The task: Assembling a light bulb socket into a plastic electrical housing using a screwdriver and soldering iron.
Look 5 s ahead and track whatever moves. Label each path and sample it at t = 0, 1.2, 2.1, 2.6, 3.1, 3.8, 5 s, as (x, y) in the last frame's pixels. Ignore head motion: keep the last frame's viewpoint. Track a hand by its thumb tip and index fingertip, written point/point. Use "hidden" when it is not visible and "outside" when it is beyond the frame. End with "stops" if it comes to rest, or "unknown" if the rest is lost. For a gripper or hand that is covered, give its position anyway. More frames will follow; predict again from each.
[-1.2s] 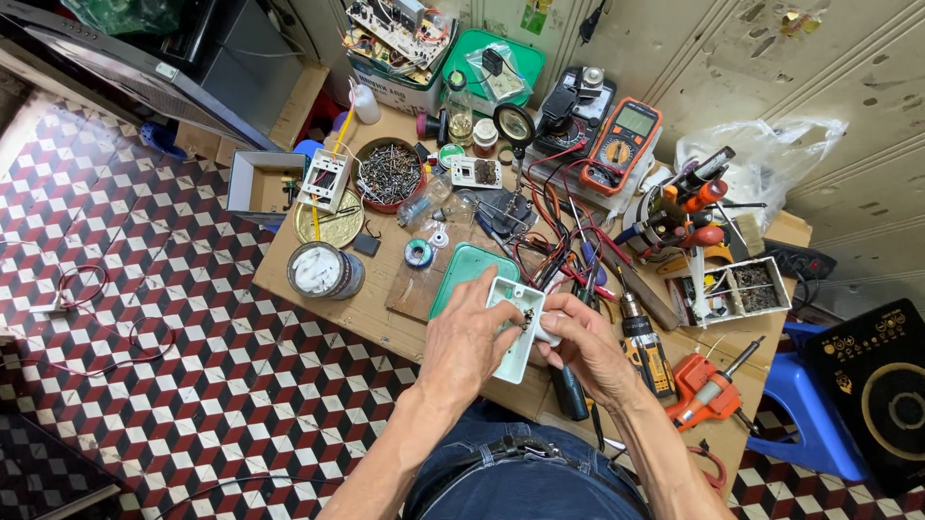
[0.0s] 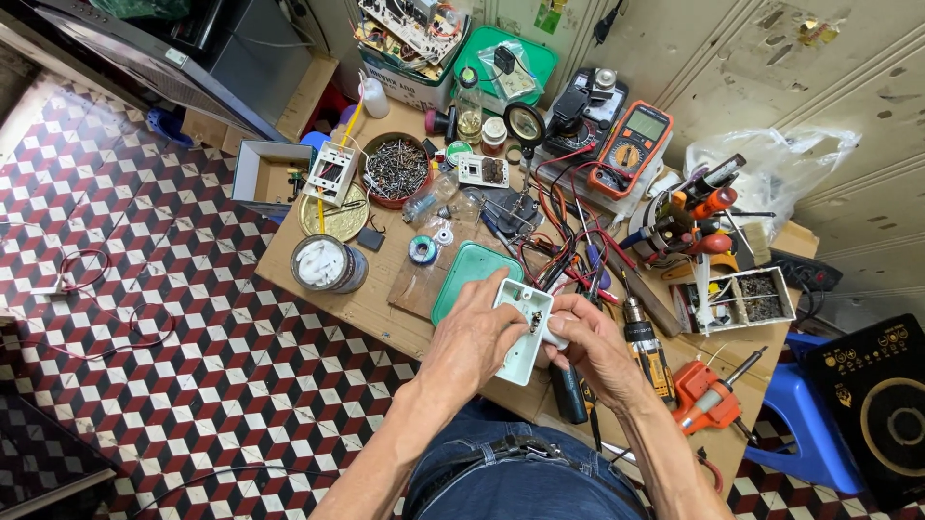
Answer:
right hand: (555, 319)/(546, 310) (545, 325)/(540, 314) stops

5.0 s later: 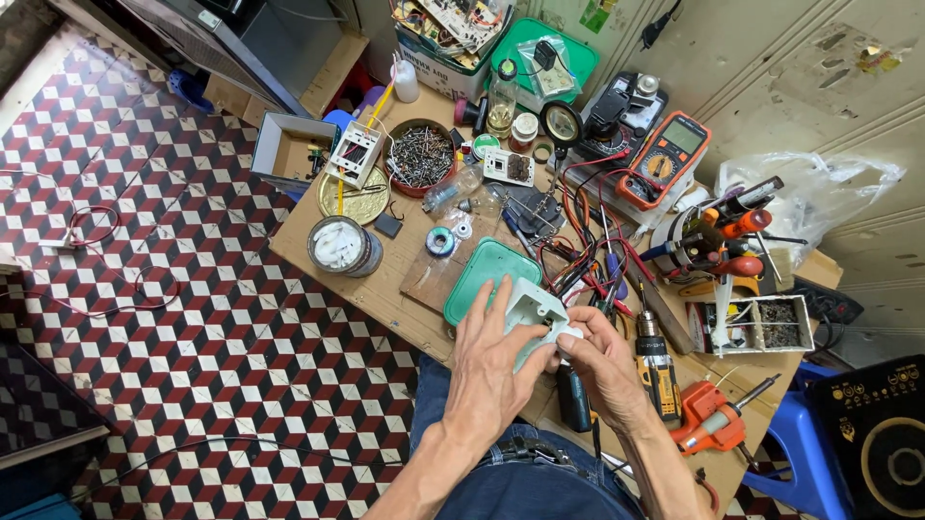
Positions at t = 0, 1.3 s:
white plastic electrical box: (530, 325) (509, 327)
white light bulb socket: (568, 341) (549, 316)
left hand: (548, 353)/(541, 326) (537, 341)/(487, 269)
right hand: (566, 337)/(563, 318) (539, 330)/(554, 291)

